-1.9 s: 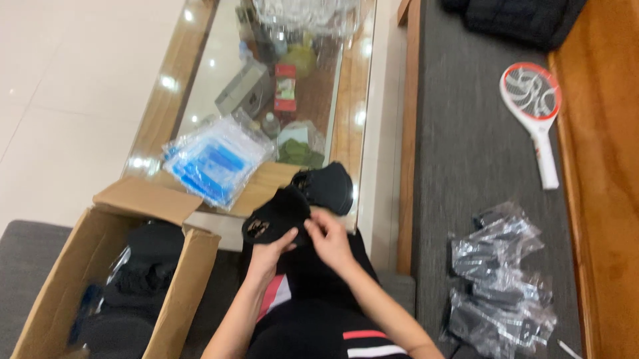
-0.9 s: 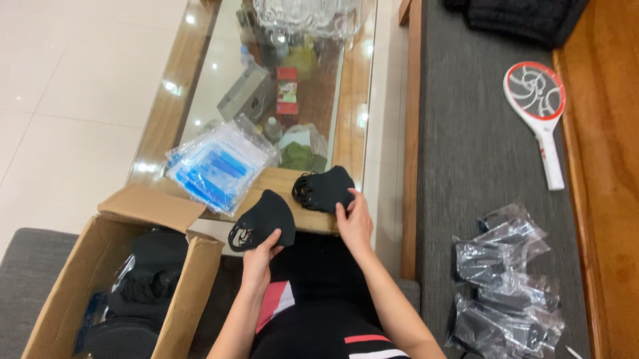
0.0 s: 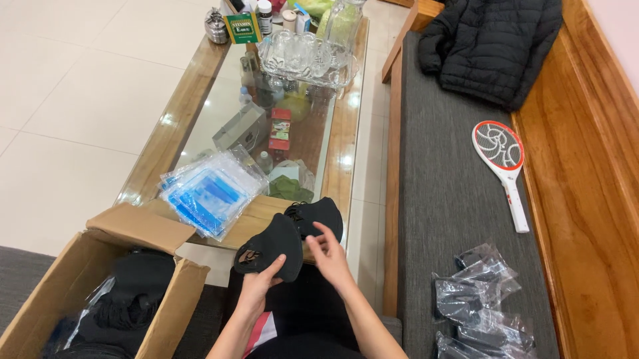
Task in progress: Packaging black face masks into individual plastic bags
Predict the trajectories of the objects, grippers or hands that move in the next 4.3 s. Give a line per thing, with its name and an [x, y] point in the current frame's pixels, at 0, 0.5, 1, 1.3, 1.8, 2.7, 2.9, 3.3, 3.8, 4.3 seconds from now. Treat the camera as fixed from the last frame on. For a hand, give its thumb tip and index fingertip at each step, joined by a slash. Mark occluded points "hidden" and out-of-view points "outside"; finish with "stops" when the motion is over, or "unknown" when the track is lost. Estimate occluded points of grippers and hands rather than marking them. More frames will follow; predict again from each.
bunch of black face masks: [272, 248] [285, 255] [284, 265] [280, 263] [268, 247] [248, 244] [252, 246] [254, 243] [263, 247] [280, 255]
left hand: [283, 257]/[274, 244] [293, 268]/[287, 256] [295, 275]/[293, 264] [291, 271]/[287, 261] [287, 261]/[282, 254] [265, 255]/[254, 249] [269, 254]/[259, 252] [266, 257]/[257, 246] [276, 259]/[268, 248] [292, 269]/[286, 257]
right hand: [310, 239]/[312, 225] [305, 248]/[307, 226] [308, 244]/[308, 239] [304, 245]/[305, 245] [293, 259]/[287, 256] [330, 234]/[330, 231] [330, 236]/[335, 231] [326, 233]/[332, 217] [325, 236]/[329, 221] [310, 244]/[317, 226]

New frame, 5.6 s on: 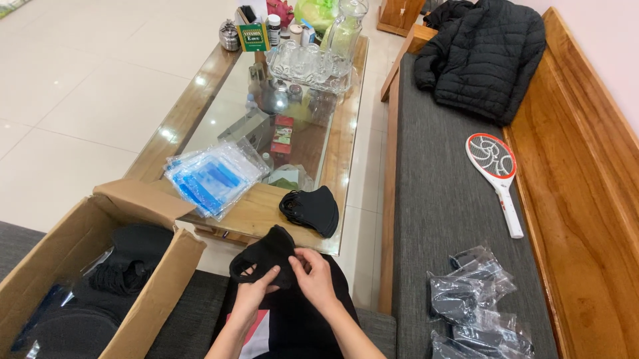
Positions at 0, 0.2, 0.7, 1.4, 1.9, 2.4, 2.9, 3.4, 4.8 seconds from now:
bunch of black face masks: [265, 258] [266, 255] [269, 249] [262, 252] [262, 252] [270, 243] [271, 246] [271, 248] [259, 242]
left hand: [278, 268]/[273, 259] [278, 266]/[274, 260] [284, 261]/[278, 250] [276, 266]/[268, 257] [273, 266]/[268, 255] [280, 255]/[271, 237] [281, 259]/[272, 241] [281, 258]/[275, 246] [272, 253]/[267, 242]
right hand: [292, 259]/[292, 255] [291, 266]/[288, 262] [301, 247]/[299, 246] [330, 218]/[331, 216] [331, 217]/[339, 217] [324, 219]/[330, 208] [323, 218]/[331, 207] [290, 248]/[291, 229] [279, 253]/[278, 246]

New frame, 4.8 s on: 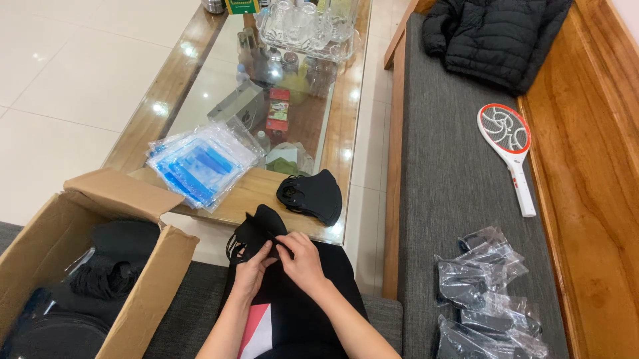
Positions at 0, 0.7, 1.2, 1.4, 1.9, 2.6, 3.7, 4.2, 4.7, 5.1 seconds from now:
bunch of black face masks: [256, 233] [261, 233] [262, 234] [262, 234] [267, 238] [267, 246] [265, 236] stops
left hand: [270, 244]/[265, 232] [273, 242]/[266, 235] [275, 243]/[267, 236] [275, 241]/[267, 233] [285, 245]/[276, 243] [289, 249]/[279, 257] [280, 246]/[273, 240] [276, 245]/[269, 236] [275, 245]/[269, 236] [274, 244]/[268, 241]
right hand: [278, 246]/[276, 238] [318, 209]/[319, 211] [328, 208]/[339, 196] [328, 208]/[338, 195] [284, 237]/[292, 213] [287, 229]/[283, 224] [290, 238]/[286, 234] [327, 206]/[334, 200] [330, 207]/[338, 198] [331, 207]/[339, 197]

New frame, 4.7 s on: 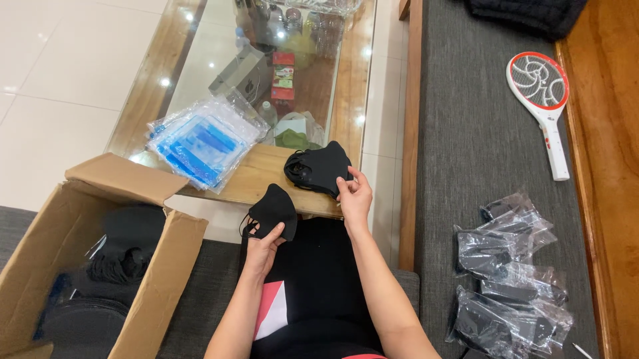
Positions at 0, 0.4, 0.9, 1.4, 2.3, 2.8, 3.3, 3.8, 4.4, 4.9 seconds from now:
left hand: [283, 222]/[277, 213] [282, 222]/[276, 219] [296, 225]/[287, 222] [298, 226]/[289, 223] [290, 220]/[280, 210] [286, 217]/[277, 209] [285, 222]/[278, 211] [284, 219]/[275, 206] [285, 221]/[281, 214] [283, 219]/[282, 212]
right hand: [340, 180]/[348, 170] [340, 180]/[349, 169] [291, 216]/[297, 188] [291, 209]/[289, 198] [299, 212]/[299, 206] [337, 179]/[337, 175] [344, 178]/[347, 171] [339, 179]/[347, 164] [301, 204]/[302, 189] [286, 225]/[278, 219]

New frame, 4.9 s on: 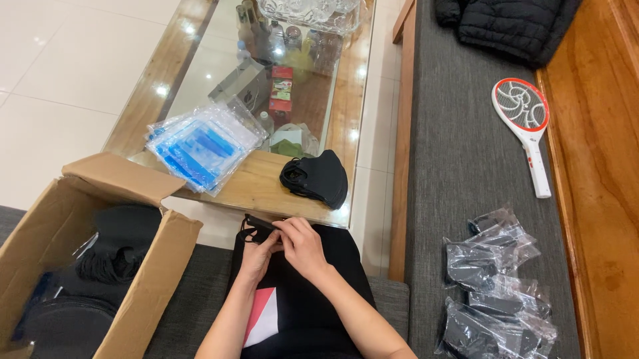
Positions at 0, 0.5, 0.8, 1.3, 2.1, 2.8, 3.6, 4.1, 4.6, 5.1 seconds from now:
bunch of black face masks: [261, 228] [316, 170] hidden hidden hidden hidden hidden hidden hidden hidden
stack of black face masks: [316, 177] [316, 177] [316, 177] [315, 177] [313, 190] [316, 193] [317, 193] [317, 194] [305, 211] [293, 217]
left hand: [278, 225]/[278, 219] [277, 227]/[280, 223] [277, 227]/[281, 222] [278, 227]/[282, 223] [303, 199]/[306, 166] [309, 207]/[319, 172] [307, 204]/[323, 169] [308, 206]/[323, 173] [304, 206]/[267, 176] [288, 204]/[282, 192]
right hand: [281, 231]/[273, 225] [324, 182]/[326, 179] [336, 181]/[344, 172] [332, 183]/[349, 171] [313, 200]/[326, 177] [324, 206]/[329, 184] [329, 204]/[330, 185] [328, 206]/[330, 186] [310, 221]/[313, 209] [300, 226]/[307, 210]

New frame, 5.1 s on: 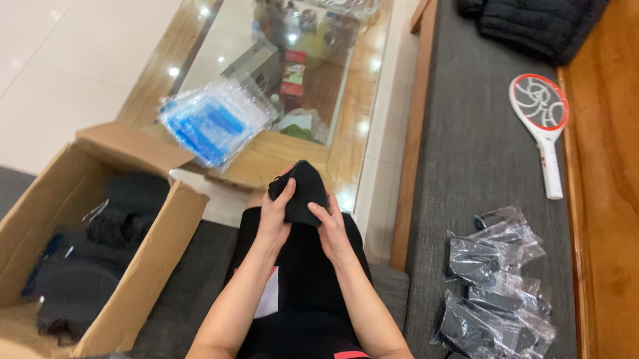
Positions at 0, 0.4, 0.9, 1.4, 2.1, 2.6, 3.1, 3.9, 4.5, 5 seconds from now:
stack of black face masks: [301, 192] [310, 188] [324, 188] [322, 190] [314, 158] [304, 160] [302, 166] [302, 176] [329, 178] [319, 193]
clear plastic bag with blue print: hidden hidden [217, 116] [215, 118] [256, 145] [253, 142] [273, 134] [283, 142] [322, 139] [297, 155]
left hand: [296, 179]/[291, 168] [295, 173]/[298, 164] [239, 152]/[237, 147] [229, 147]/[240, 129] [282, 164]/[276, 157] [272, 160]/[271, 158] [281, 165]/[282, 164] [238, 160]/[240, 145] [269, 173]/[273, 156] [292, 180]/[287, 157]
right hand: [306, 202]/[315, 189] [315, 198]/[319, 187] [331, 199]/[338, 191] [327, 201]/[334, 193] [316, 166]/[327, 155] [309, 163]/[318, 153] [303, 167]/[308, 153] [305, 168]/[311, 161] [339, 169]/[340, 164] [324, 192]/[329, 177]

